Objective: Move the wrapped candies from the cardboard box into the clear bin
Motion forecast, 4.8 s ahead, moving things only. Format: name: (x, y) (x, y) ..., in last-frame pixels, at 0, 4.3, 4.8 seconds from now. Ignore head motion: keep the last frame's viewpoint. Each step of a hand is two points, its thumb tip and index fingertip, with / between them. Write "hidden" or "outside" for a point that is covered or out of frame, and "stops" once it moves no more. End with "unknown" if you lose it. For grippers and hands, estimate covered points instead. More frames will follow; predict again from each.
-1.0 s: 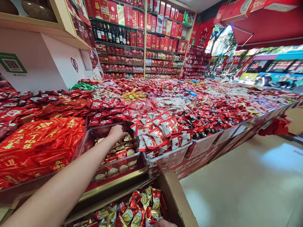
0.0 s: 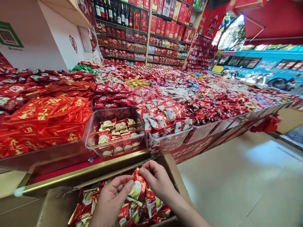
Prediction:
left hand: (136, 181)/(135, 177) (120, 136)/(117, 139) (120, 136)/(117, 139)

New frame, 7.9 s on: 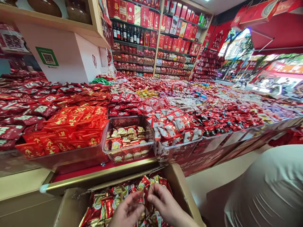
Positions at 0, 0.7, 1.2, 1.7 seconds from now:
red and gold wrapped candy: (145, 195) (138, 195) (135, 199) (136, 193)
left hand: (141, 203)/(140, 192) (135, 189)/(132, 192) (138, 197)/(135, 192) unknown
right hand: (148, 197)/(152, 201) (147, 185)/(149, 190) (143, 197)/(149, 196) (141, 189)/(144, 191)

